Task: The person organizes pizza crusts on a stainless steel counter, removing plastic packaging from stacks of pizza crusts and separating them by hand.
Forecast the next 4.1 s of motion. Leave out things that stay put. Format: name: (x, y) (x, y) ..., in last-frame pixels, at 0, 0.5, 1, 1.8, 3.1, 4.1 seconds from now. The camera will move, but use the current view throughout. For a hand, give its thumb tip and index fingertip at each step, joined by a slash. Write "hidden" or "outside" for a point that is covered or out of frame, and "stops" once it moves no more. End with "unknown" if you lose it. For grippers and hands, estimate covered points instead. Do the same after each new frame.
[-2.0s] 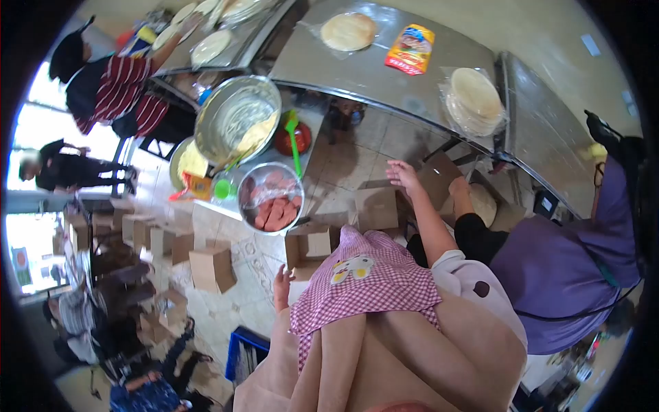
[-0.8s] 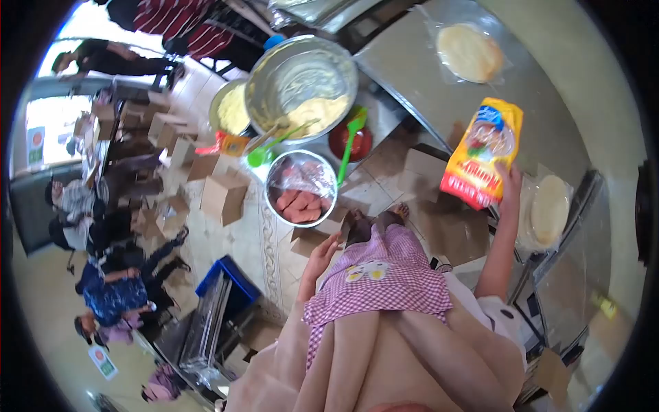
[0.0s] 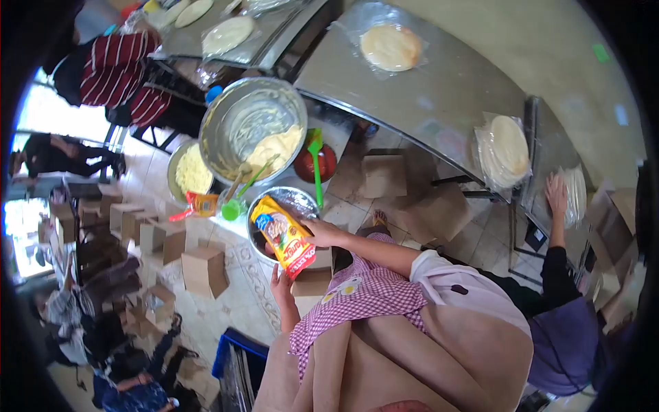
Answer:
yellow mayonnaise pouch: (282, 236) (314, 233) hidden hidden hidden hidden
stack of wrapped golden pizza crusts: (504, 151) (504, 151) (504, 148) (508, 144) (497, 145) (505, 126)
left hand: (284, 271)/(277, 264) (295, 227)/(285, 211) (496, 128)/(497, 116) (493, 150)/(502, 144) (496, 133)/(502, 123) (505, 133)/(504, 117)
right hand: (305, 239)/(302, 217) (506, 175)/(514, 175) (526, 170)/(512, 175) (526, 174)/(524, 177) (522, 178)/(512, 176) (523, 134)/(530, 148)

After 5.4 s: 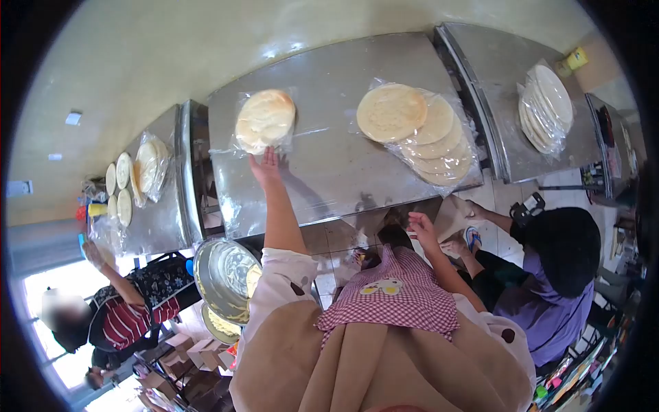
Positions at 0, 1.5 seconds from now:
wrapped browned pizza crusts: (265, 121) (280, 135)
left hand: (248, 155)/(253, 154) (363, 296)/(366, 287)
right hand: (412, 224)/(411, 214) (426, 280)/(426, 273)

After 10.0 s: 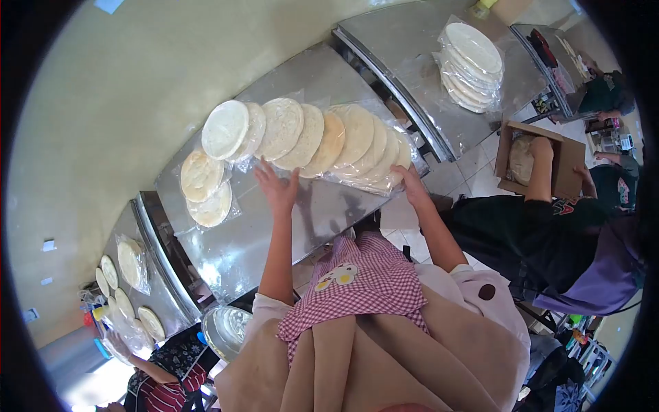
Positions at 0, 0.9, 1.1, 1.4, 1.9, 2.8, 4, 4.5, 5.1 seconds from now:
stack of wrapped golden pizza crusts: (360, 147) (355, 126) (356, 124) (355, 125) (357, 127) (360, 145) (340, 142) (350, 147) (351, 145)
stack of wrapped pale pizza crusts: (263, 132) (263, 132) (263, 132) (263, 132) (263, 132) (262, 127) (282, 129) stops
left hand: (300, 172)/(266, 158) (359, 153)/(349, 125) (361, 153)/(357, 131) (369, 155)/(368, 136) (360, 143)/(357, 126) (295, 138)/(274, 121) (232, 199)/(215, 195) (285, 251)/(277, 236) (283, 246)/(279, 235)
right hand: (392, 166)/(397, 159) (376, 144)/(397, 123) (375, 142)/(400, 117) (375, 143)/(400, 119) (377, 139)/(401, 119) (398, 145)/(405, 141) (345, 145)/(351, 119) (347, 129)/(356, 107) (426, 199)/(434, 191)

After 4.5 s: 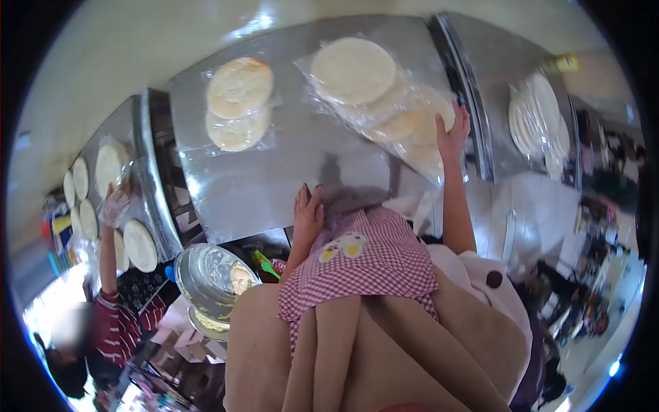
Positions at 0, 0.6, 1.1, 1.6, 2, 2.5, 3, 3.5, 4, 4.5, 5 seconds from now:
small cardboard box: hidden hidden hidden (335, 185) (335, 185) (335, 185) (335, 185) (351, 196) (398, 195) hidden hidden
left hand: (319, 205)/(317, 187) (320, 200)/(319, 187) (389, 267)/(385, 259) (370, 273)/(368, 265) (343, 253)/(340, 248) (325, 220)/(320, 218) (329, 201)/(325, 201) (332, 218)/(334, 217) (390, 220)/(384, 211) (349, 260)/(346, 252) (320, 226)/(319, 217)
right hand: (438, 117)/(456, 104) (458, 203)/(466, 199) (418, 236)/(418, 218) (415, 233)/(411, 223) (381, 220)/(374, 212) (349, 181)/(342, 169) (334, 179)/(341, 167) (368, 189)/(369, 179) (403, 205)/(406, 200) (325, 229)/(316, 220) (251, 91)/(267, 92)

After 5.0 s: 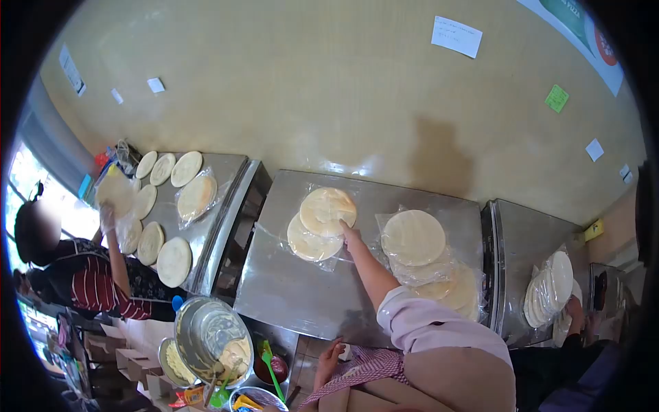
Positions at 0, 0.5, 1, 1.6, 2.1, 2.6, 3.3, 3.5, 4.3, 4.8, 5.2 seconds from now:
wrapped browned pizza crusts: (322, 222) (309, 203) (325, 286) (333, 305) (332, 323) (322, 322) (311, 312) (310, 315) (313, 302) (343, 301) (339, 305)
left hand: (338, 346)/(341, 340) (315, 335)/(318, 328) (300, 335)/(299, 325) (304, 318)/(279, 304) (299, 320)/(305, 315) (280, 317)/(290, 312) (268, 315)/(276, 309) (267, 315)/(276, 310) (272, 311)/(279, 304) (300, 300)/(309, 297) (297, 306)/(306, 303)
right hand: (338, 220)/(346, 227) (320, 236)/(326, 216) (349, 292)/(362, 270) (359, 300)/(347, 274) (351, 297)/(351, 288) (341, 280)/(338, 273) (333, 271)/(334, 259) (329, 273)/(329, 267) (372, 271)/(371, 270) (386, 290)/(394, 279) (394, 292)/(388, 281)

